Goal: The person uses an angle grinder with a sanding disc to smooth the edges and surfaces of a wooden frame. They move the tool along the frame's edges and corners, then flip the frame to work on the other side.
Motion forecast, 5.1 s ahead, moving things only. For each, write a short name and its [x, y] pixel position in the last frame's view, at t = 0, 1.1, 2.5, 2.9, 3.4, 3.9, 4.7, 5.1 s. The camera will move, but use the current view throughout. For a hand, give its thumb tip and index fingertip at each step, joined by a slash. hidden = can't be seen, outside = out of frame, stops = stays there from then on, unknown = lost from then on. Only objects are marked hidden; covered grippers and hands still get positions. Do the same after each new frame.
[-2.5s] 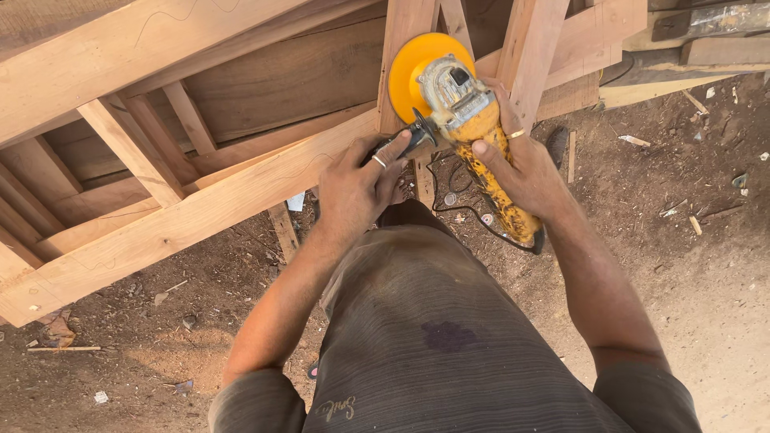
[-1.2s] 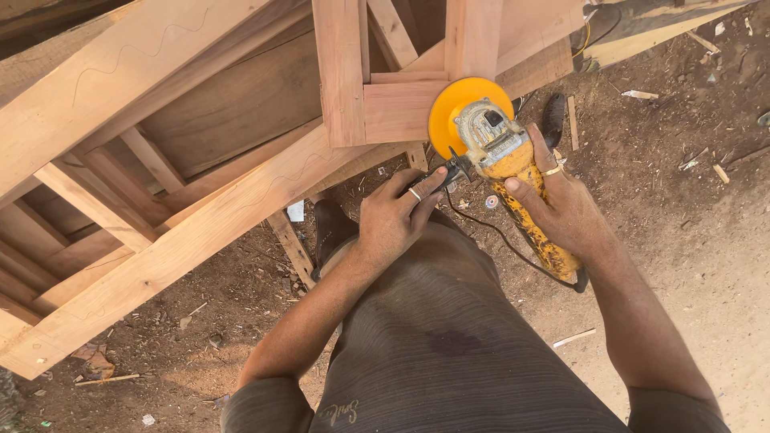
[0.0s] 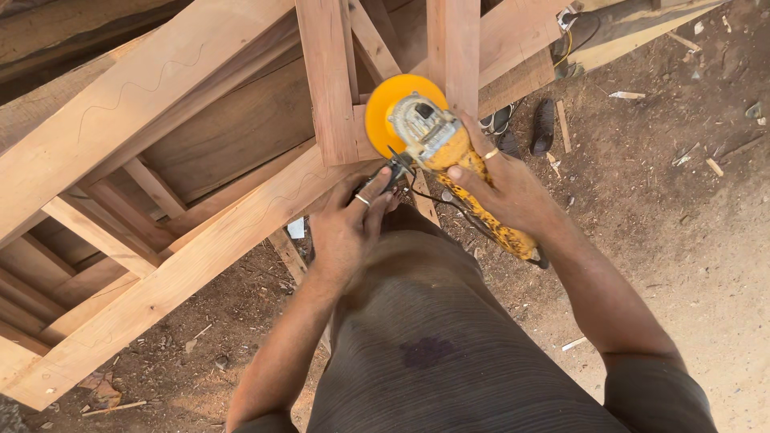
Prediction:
yellow angle grinder with sanding disc: [448, 154] [537, 190] [426, 147] [443, 151] [465, 155] [481, 170] [540, 193] [464, 136]
left hand: [389, 199]/[384, 170] [473, 211]/[481, 181] [383, 216]/[379, 162] [383, 206]/[395, 163] [404, 198]/[419, 161] [418, 210]/[437, 170] [472, 202]/[502, 174] [397, 167]/[419, 133]
right hand: [450, 167]/[466, 104] [541, 194]/[565, 150] [433, 155]/[442, 102] [450, 161]/[462, 110] [472, 161]/[487, 113] [489, 173]/[504, 127] [549, 199]/[552, 163] [477, 139]/[486, 99]

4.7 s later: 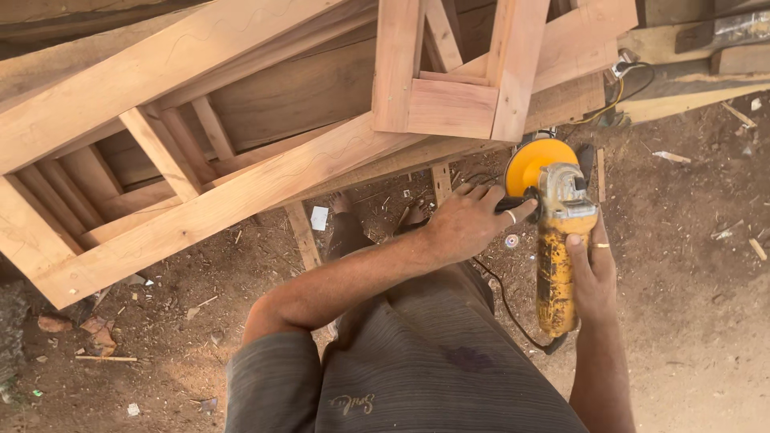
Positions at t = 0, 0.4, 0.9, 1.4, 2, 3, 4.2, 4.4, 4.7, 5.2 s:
yellow angle grinder with sanding disc: [565, 229] [501, 160] [485, 149] [530, 172] [571, 226] [501, 191] [461, 155] [464, 136] [469, 56] outside
small pinkish wooden frame with two openings: [457, 36] [457, 36] [457, 36] [457, 36] [457, 36] [457, 36] [457, 36] [457, 36] [457, 36] outside
left hand: [497, 225]/[532, 203] [431, 176]/[458, 149] [409, 183]/[438, 142] [456, 198]/[487, 163] [498, 224]/[535, 204] [414, 208]/[456, 181] [387, 192]/[415, 156] [389, 179]/[412, 139] [394, 102]/[420, 57] outside
right hand: [574, 236]/[583, 203] [513, 164]/[530, 129] [493, 155]/[512, 118] [540, 178]/[559, 145] [583, 229]/[594, 196] [498, 210]/[533, 168] [468, 166]/[484, 120] [465, 147]/[481, 107] [475, 62]/[489, 17] outside

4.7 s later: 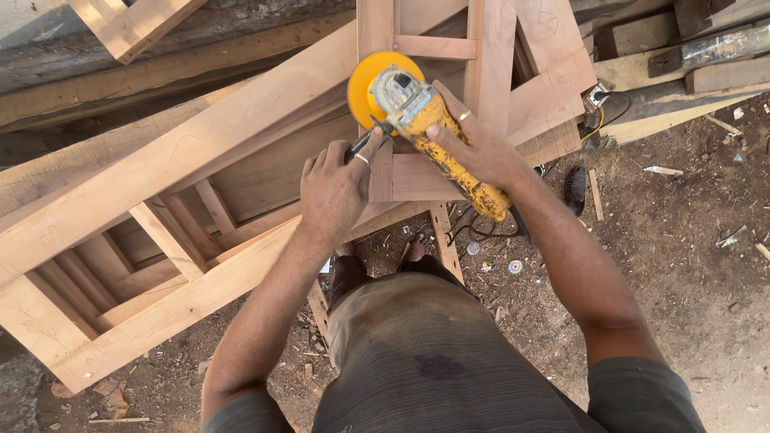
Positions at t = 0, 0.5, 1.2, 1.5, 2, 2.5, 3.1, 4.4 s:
yellow angle grinder with sanding disc: [427, 123] [454, 16] [384, 150] [389, 205] [493, 186] [566, 247] [581, 263] [324, 222]
small pinkish wooden frame with two openings: [436, 47] [448, 66] [432, 83] [405, 105] [405, 105] [405, 105] [376, 118] [378, 143]
left hand: [362, 169]/[380, 129] [380, 60]/[391, 16] [335, 203]/[337, 168] [347, 255]/[347, 223] [427, 232]/[445, 193] [481, 207]/[472, 167] [359, 203]/[334, 167] [289, 283]/[279, 248]
right hand: [432, 130]/[443, 84] [451, 17]/outside [383, 162]/[385, 107] [397, 219]/[397, 167] [504, 193]/[516, 147] [547, 276]/[570, 239] [558, 279]/[589, 246] [333, 253]/[318, 177]

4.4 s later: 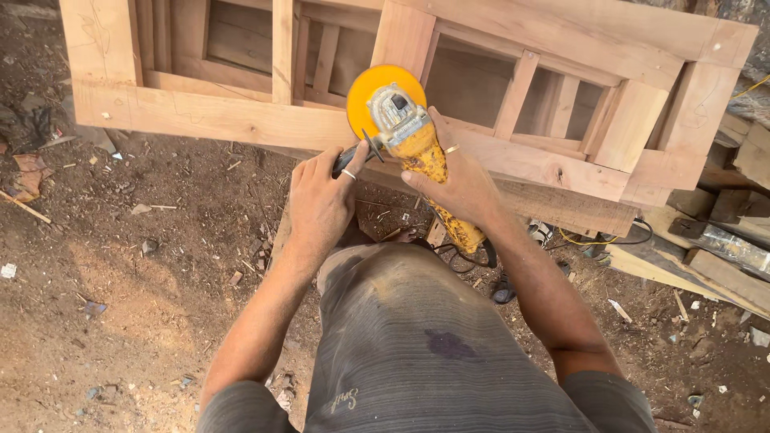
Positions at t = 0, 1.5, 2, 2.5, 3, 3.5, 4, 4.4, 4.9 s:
yellow angle grinder with sanding disc: [416, 146] [543, 82] [602, 94] [650, 111] [661, 162] [616, 225] [597, 289] [591, 255] [468, 213]
left hand: [344, 183]/[366, 142] [458, 87]/[499, 56] [514, 87]/[559, 62] [562, 102]/[613, 78] [582, 140]/[633, 124] [538, 204]/[590, 188] [520, 268]/[571, 258] [518, 239]/[562, 223] [394, 230]/[423, 203]
right hand: [405, 178]/[436, 104] [539, 90]/[569, 70] [596, 95]/[637, 62] [651, 116]/[691, 88] [659, 166]/[696, 145] [613, 231]/[650, 210] [594, 294]/[626, 271] [592, 266]/[625, 242] [464, 223]/[485, 203]

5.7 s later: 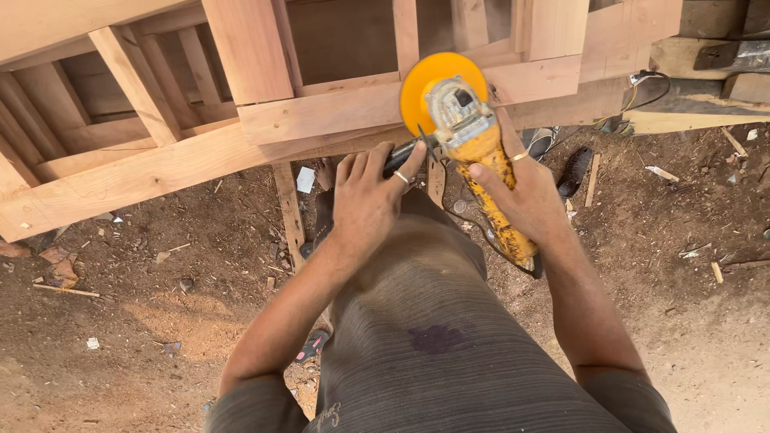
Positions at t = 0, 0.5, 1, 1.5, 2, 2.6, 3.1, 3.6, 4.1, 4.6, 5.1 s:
yellow angle grinder with sanding disc: [476, 148] [571, 149] [576, 161] [572, 14] outside [276, 52] [371, 136] [500, 147] [571, 157] [578, 245] [593, 238]
left hand: [393, 183]/[423, 143] [486, 170]/[523, 134] [495, 173]/[537, 141] [485, 10]/outside [228, 23]/outside [231, 123]/[219, 78] [311, 193]/[315, 151] [419, 182]/[447, 144] [485, 173]/[529, 140] [548, 250]/[587, 237] [520, 316]/[550, 271]
right hand: [475, 167]/[509, 107] [567, 165]/[612, 116] [580, 171]/[612, 133] [583, 12]/outside outside [282, 62]/outside [375, 150]/[385, 91] [502, 156]/[525, 105] [577, 160]/[596, 119] [555, 259]/[579, 231] [588, 247]/[572, 234]

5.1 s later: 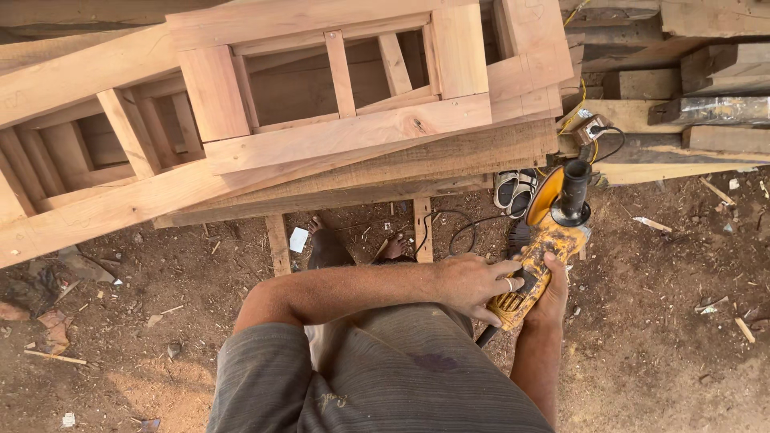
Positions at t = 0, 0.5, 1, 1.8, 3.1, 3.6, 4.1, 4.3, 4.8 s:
yellow angle grinder with sanding disc: [551, 245] [561, 217] [566, 249] [552, 241] [524, 264] [560, 273] [603, 283] [568, 302] [552, 269]
small pinkish wooden frame with two openings: [340, 75] [340, 75] [340, 75] [326, 67] outside outside stops
small pale wooden frame with two openings: hidden outside outside outside outside outside outside outside [246, 8]
left hand: [493, 327]/[517, 281] [486, 298]/[509, 272] [362, 91]/[359, 29] [275, 69]/[236, 7] outside outside outside outside outside
right hand: [550, 256]/[536, 247] [563, 238]/[544, 219] [569, 265]/[557, 237] [553, 254]/[542, 228] [537, 250]/[526, 245] unknown

